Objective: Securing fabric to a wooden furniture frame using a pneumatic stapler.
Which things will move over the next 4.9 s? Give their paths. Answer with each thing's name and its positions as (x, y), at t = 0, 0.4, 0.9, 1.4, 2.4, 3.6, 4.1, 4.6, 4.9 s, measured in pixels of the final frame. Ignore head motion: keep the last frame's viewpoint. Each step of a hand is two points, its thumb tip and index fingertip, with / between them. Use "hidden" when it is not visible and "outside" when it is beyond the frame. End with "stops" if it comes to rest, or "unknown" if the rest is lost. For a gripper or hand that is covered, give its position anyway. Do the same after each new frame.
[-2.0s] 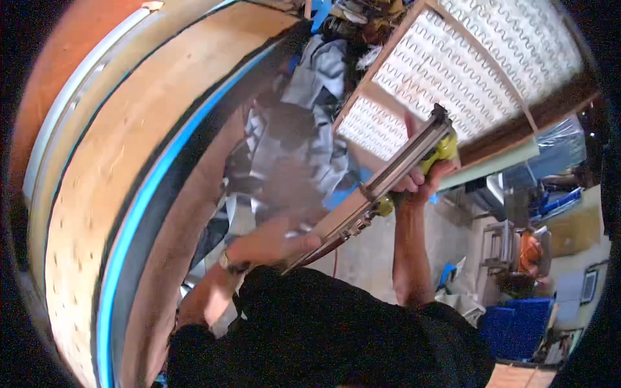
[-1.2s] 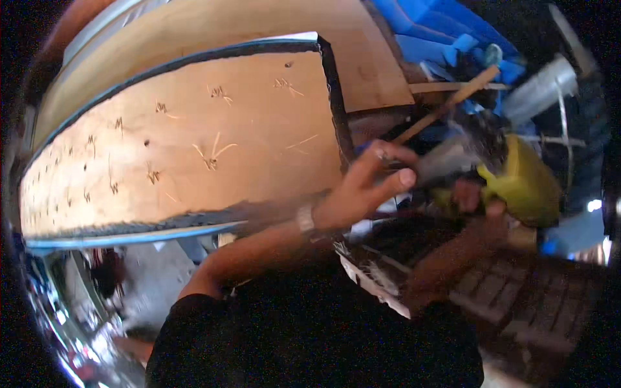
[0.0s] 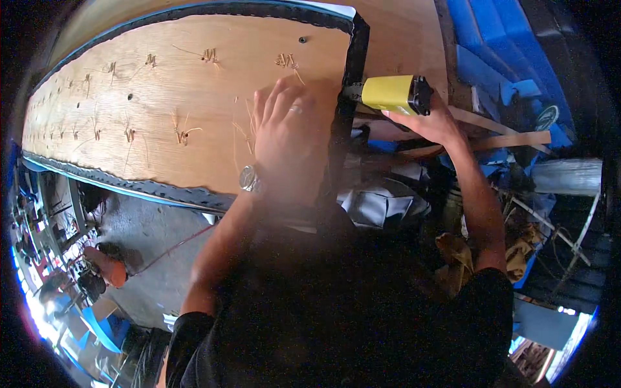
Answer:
yellow pneumatic stapler: (392, 95) (399, 112) (401, 144) (386, 140) (384, 192) (364, 237) (422, 161) (300, 131) (188, 119)
left hand: (315, 124)/(315, 97) (330, 171)/(328, 159) (341, 188)/(325, 182) (326, 202)/(318, 183) (316, 207)/(315, 197) (293, 198)/(297, 180) (310, 229)/(329, 201) (307, 113)/(324, 90) (64, 135)/(65, 122)
right hand: (386, 115)/(386, 96) (388, 128)/(389, 108) (387, 158)/(389, 137) (380, 155)/(378, 133) (378, 210)/(382, 181) (366, 238)/(364, 217) (411, 166)/(416, 154) (361, 176)/(363, 172) (375, 207)/(390, 203)

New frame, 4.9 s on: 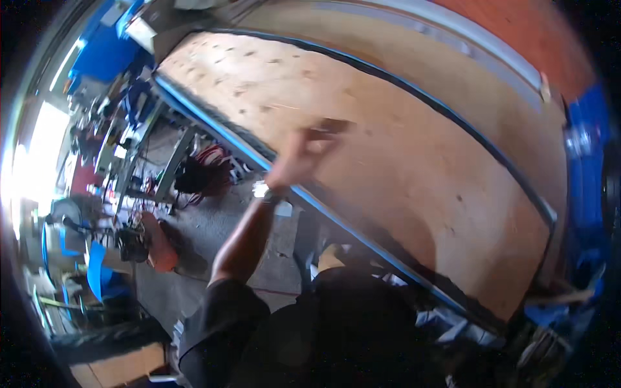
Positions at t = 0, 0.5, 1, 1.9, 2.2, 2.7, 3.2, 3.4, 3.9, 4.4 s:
yellow pneumatic stapler: (505, 257) (430, 176) (373, 151) (396, 115) (396, 115) (396, 115) (396, 115) (396, 115) (396, 115) (440, 126)
dark upholstery fabric: (291, 199) (260, 160) (248, 160) (212, 129) (237, 152) (256, 172) (274, 164) (272, 162) (264, 166) (253, 129)
left hand: (338, 143)/(344, 130) (229, 130)/(236, 138) (223, 137)/(226, 139) (222, 126)/(227, 135) (242, 138)/(252, 141) (235, 158)/(238, 165) (268, 188)/(275, 183) (270, 183)/(278, 180) (261, 191)/(267, 188) (260, 128)/(264, 125)
right hand: (492, 336)/(499, 335) (439, 219)/(453, 174) (383, 193)/(396, 152) (367, 55)/(383, 69) (367, 54)/(378, 60) (281, 188)/(281, 172) (274, 183)/(279, 184) (297, 162)/(301, 159) (280, 153)/(283, 132) (440, 162)/(456, 138)

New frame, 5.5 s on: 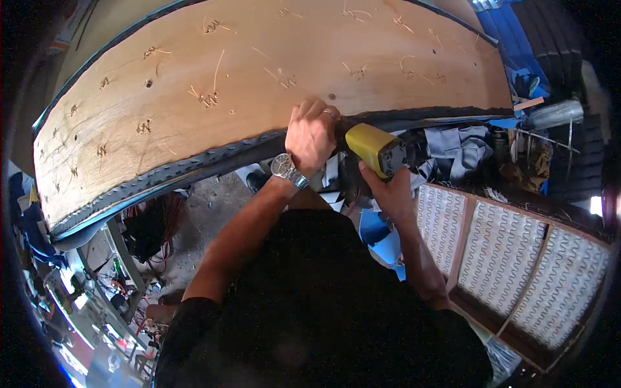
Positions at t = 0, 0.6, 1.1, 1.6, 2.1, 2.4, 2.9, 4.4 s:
yellow pneumatic stapler: (373, 149) (374, 145) (305, 163) (295, 158) (272, 169) (204, 186) (206, 178) (153, 203)
dark upholstery fabric: (281, 145) (248, 161) (239, 153) (199, 171) (176, 174) (174, 176) (151, 187) (114, 200)
left hand: (330, 123)/(336, 117) (235, 177)/(233, 170) (237, 143)/(237, 137) (200, 178)/(196, 168) (168, 166)/(165, 161) (172, 170)/(169, 164) (130, 210)/(127, 204) (91, 224)/(90, 219)
right hand: (360, 168)/(364, 166) (364, 164)/(365, 153) (300, 187)/(304, 169) (289, 181)/(296, 164) (266, 191)/(275, 171) (203, 210)/(210, 193) (209, 198)/(213, 182) (153, 217)/(163, 204)

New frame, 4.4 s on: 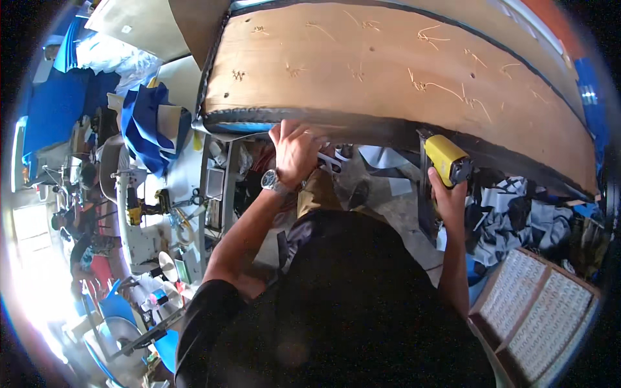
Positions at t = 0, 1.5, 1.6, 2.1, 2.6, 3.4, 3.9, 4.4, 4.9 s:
yellow pneumatic stapler: (444, 160) (383, 153) (373, 151) (294, 146) (292, 133) (311, 146) (248, 154) (223, 161) (224, 152)
dark upholstery fabric: (398, 134) (320, 118) (323, 120) (323, 120) (330, 129) (280, 115) (274, 114) (260, 110) (261, 112)
left hand: (324, 139)/(324, 133) (255, 120)/(255, 118) (260, 113)/(261, 110) (269, 118)/(267, 112) (265, 110)/(266, 102) (216, 119)/(218, 112) (221, 120)/(223, 114) (221, 118)/(224, 113) (224, 115)/(226, 111)
right hand: (430, 172)/(435, 166) (365, 163)/(382, 152) (350, 162)/(371, 150) (276, 160)/(290, 151) (280, 151)/(291, 145) (292, 156)/(309, 148) (229, 168)/(252, 159) (209, 171)/(224, 160) (208, 163)/(222, 156)

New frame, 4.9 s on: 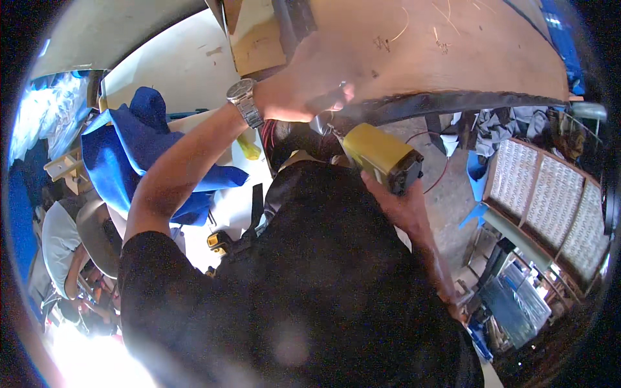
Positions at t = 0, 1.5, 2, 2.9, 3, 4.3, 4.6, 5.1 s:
yellow pneumatic stapler: (379, 155) (442, 142) (441, 144) (411, 149) (410, 149) (427, 169) (421, 175) (420, 172)
dark upholstery fabric: (441, 103) (473, 103) (475, 101) (459, 103) (455, 104) (427, 93) stops
left hand: (334, 101)/(342, 95) (357, 116)/(360, 92) (361, 112)/(373, 97) (347, 105)/(352, 84) (345, 101)/(351, 83) (380, 79)/(396, 61) (504, 96)/(503, 92) (533, 98)/(533, 94)
right hand: (364, 177)/(370, 159) (426, 150)/(432, 139) (424, 153)/(432, 140) (393, 163)/(402, 143) (388, 163)/(399, 142) (417, 175)/(420, 170) (413, 175)/(417, 171) (416, 167)/(413, 172)

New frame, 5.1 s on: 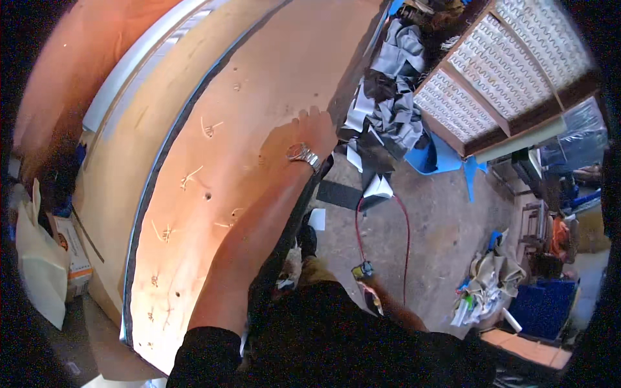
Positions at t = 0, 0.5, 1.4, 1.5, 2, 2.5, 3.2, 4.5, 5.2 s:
yellow pneumatic stapler: (364, 274) (366, 197) (375, 115) (373, 120) (366, 140) (360, 160) (355, 184) (349, 226) (337, 233)
dark upholstery fabric: (310, 189) (310, 189) (349, 160) (348, 157) (342, 168) (334, 187) (337, 193) (323, 218) (329, 216)
left hand: (328, 127)/(322, 121) (333, 109)/(327, 107) (324, 139)/(316, 133) (323, 138)/(315, 133) (317, 158)/(309, 152) (306, 192)/(297, 181) (296, 202)/(291, 190) (270, 276)/(268, 265) (272, 269)/(268, 264)
right hand: (355, 278)/(359, 280) (363, 209)/(365, 205) (370, 131)/(367, 116) (369, 132)/(365, 116) (360, 157)/(358, 141) (353, 179)/(351, 163) (345, 203)/(344, 185) (336, 243)/(339, 227) (326, 250)/(329, 228)

